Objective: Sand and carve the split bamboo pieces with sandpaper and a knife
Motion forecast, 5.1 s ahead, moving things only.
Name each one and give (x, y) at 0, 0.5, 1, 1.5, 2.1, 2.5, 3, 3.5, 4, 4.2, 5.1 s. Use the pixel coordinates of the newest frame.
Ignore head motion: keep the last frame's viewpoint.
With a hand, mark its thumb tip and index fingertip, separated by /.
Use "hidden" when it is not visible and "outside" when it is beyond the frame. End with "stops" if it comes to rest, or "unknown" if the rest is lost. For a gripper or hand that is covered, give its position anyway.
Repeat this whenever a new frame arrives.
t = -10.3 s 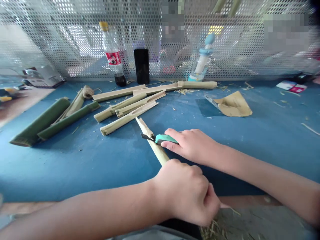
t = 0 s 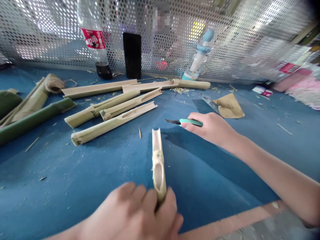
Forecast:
pale notched bamboo piece: (159, 183) (166, 197) (151, 118) (157, 122) (160, 122) (160, 120) (163, 122) (168, 119) (167, 122) (168, 122) (172, 119)
teal and black utility knife: (190, 122) (200, 114) (200, 112) (186, 131) (186, 133) (187, 130) (194, 138) (196, 157) (203, 163) (202, 162) (201, 167)
left hand: (172, 211)/(171, 191) (147, 156)/(154, 150) (144, 133)/(133, 135) (149, 137)/(139, 140) (148, 141)/(140, 139) (150, 142)/(137, 142) (151, 143)/(139, 141) (154, 141)/(143, 139) (156, 140)/(143, 139) (156, 140)/(145, 145) (157, 144)/(144, 149)
right hand: (181, 125)/(190, 127) (198, 108)/(199, 120) (195, 114)/(195, 112) (177, 137)/(180, 128) (179, 138)/(181, 130) (182, 136)/(187, 125) (188, 126)/(188, 146) (179, 137)/(183, 154) (178, 139)/(181, 159) (178, 140)/(181, 158) (176, 146)/(182, 159)

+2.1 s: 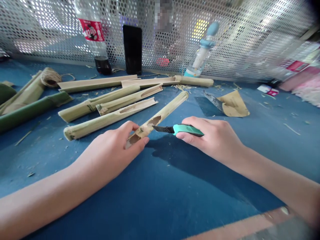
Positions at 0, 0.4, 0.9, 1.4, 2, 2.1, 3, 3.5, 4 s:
pale notched bamboo piece: (159, 118) (159, 115) (162, 118) (167, 114) (166, 117) (167, 117) (172, 114) (170, 117) (163, 92)
teal and black utility knife: (187, 130) (189, 127) (195, 135) (197, 156) (205, 162) (204, 161) (202, 166) (210, 156) (206, 131)
left hand: (146, 137)/(137, 135) (148, 138)/(134, 139) (148, 140)/(136, 137) (152, 137)/(140, 135) (154, 137)/(141, 136) (154, 136)/(142, 142) (155, 140)/(142, 146) (158, 140)/(144, 145) (150, 125)/(150, 138)
right hand: (179, 135)/(182, 127) (182, 133)/(188, 121) (190, 122)/(189, 143) (179, 133)/(184, 152) (178, 136)/(181, 157) (178, 136)/(181, 156) (176, 143)/(182, 157) (188, 125)/(186, 149) (196, 113)/(190, 101)

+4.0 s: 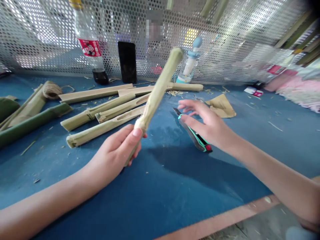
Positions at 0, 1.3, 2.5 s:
pale notched bamboo piece: (153, 102) (197, 149) (176, 193)
teal and black utility knife: (194, 133) (188, 125) (188, 125)
left hand: (144, 130)/(145, 142) (152, 148)/(154, 151) (150, 150)/(151, 149)
right hand: (183, 117)/(179, 107) (175, 155)/(169, 144) (166, 183)/(159, 180)

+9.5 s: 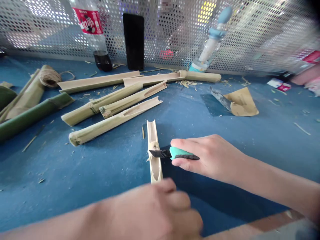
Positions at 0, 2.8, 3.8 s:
teal and black utility knife: (182, 154) (182, 156) (174, 154)
right hand: (174, 161)/(173, 150) (175, 160)/(177, 152) (166, 162)/(171, 149)

